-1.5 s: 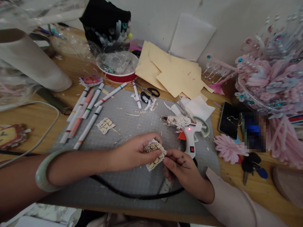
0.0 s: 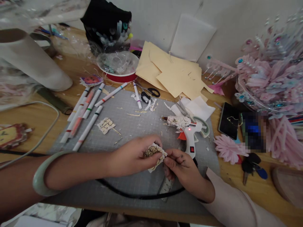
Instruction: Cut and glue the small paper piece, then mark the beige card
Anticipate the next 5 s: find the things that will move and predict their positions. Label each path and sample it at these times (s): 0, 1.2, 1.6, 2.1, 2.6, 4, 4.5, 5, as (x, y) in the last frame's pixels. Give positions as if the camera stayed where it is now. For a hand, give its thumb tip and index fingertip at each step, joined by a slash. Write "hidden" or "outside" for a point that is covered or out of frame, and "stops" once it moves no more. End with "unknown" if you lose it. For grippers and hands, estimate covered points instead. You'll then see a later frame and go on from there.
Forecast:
right hand: (163, 158)/(161, 164) (161, 161)/(163, 167) (162, 162)/(163, 167) (161, 162)/(164, 167) (160, 164)/(164, 167) (160, 165)/(162, 172) stops

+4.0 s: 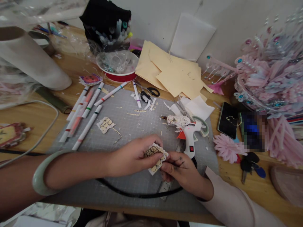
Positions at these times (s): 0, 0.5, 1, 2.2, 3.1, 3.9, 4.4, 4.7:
left hand: (162, 155)/(160, 154) (161, 156)/(160, 155) (160, 159)/(160, 157) (158, 154)/(158, 152) (158, 154)/(158, 151) (158, 156)/(159, 153) (159, 149)/(158, 147) (160, 149)/(158, 147)
right hand: (160, 164)/(162, 171) (160, 165)/(161, 171) (160, 165)/(163, 171) (159, 163)/(160, 170) (159, 163)/(161, 168) (156, 164)/(160, 169) (161, 160)/(159, 163) (156, 163)/(159, 168)

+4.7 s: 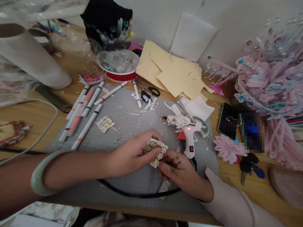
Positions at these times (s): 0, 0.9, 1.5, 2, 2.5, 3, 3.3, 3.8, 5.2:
left hand: (160, 149)/(158, 147) (159, 153)/(159, 150) (159, 157)/(159, 155) (159, 153)/(159, 151) (159, 150)/(158, 147) (157, 152)/(158, 149) (157, 154)/(158, 153) (157, 154)/(159, 152) (160, 143)/(160, 144)
right hand: (156, 163)/(159, 168) (159, 166)/(158, 171) (158, 169)/(157, 173) (157, 164)/(159, 172) (155, 166)/(156, 173) (156, 168)/(156, 171) (157, 168)/(155, 170) (157, 164)/(159, 170) (166, 161)/(172, 163)

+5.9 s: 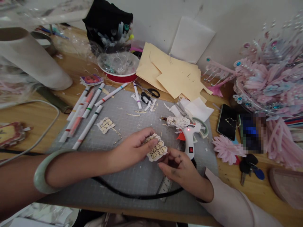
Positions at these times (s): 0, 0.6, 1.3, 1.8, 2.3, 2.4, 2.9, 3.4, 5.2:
small patterned paper piece: (156, 148) (157, 144) (157, 143) (155, 137) (154, 135) (155, 135) (160, 146) (160, 146) (156, 132)
white hot glue gun: (186, 129) (185, 129) (206, 127) (201, 148) (195, 157) (197, 154) (197, 152) (197, 151) hidden
left hand: (160, 140)/(156, 146) (160, 137)/(156, 141) (158, 137)/(158, 136) (155, 135)/(153, 135) (154, 132)/(152, 132) (154, 132)/(153, 128) (161, 147)/(160, 143) (162, 144)/(160, 143) (157, 130)/(155, 132)
right hand: (157, 164)/(160, 164) (183, 141)/(195, 148) (205, 142)/(204, 150) (199, 166)/(190, 168) (193, 175)/(191, 180) (195, 172)/(188, 176) (194, 171)/(186, 172) (195, 169)/(185, 173) unknown

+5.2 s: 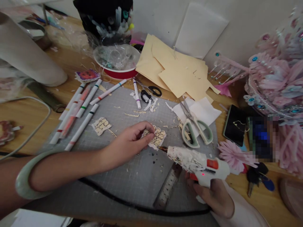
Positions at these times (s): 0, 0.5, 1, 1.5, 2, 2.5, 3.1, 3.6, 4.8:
white hot glue gun: hidden (198, 166) (198, 165) (199, 163) (200, 162) (200, 161) (201, 160) (202, 159) (203, 158)

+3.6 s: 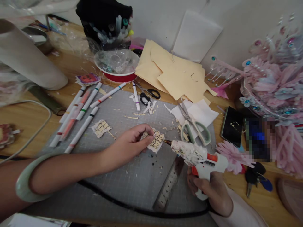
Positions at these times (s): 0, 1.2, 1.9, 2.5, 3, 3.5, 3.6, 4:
small patterned paper piece: (154, 140) (154, 141) (154, 141) (155, 141) (151, 156) (153, 160) stops
white hot glue gun: (200, 160) (201, 158) (200, 158) (200, 146) (195, 141) stops
left hand: (156, 137)/(154, 138) (156, 138)/(153, 139) (155, 137)/(154, 139) (156, 136)/(153, 138) (160, 149)/(144, 150) (160, 156)/(144, 153) stops
right hand: (194, 176)/(188, 176) (196, 175)/(188, 175) (194, 175)/(188, 175) (196, 165)/(193, 172) (199, 150)/(207, 159) (160, 164)/(158, 163) (160, 165)/(159, 167) (160, 166)/(156, 167)

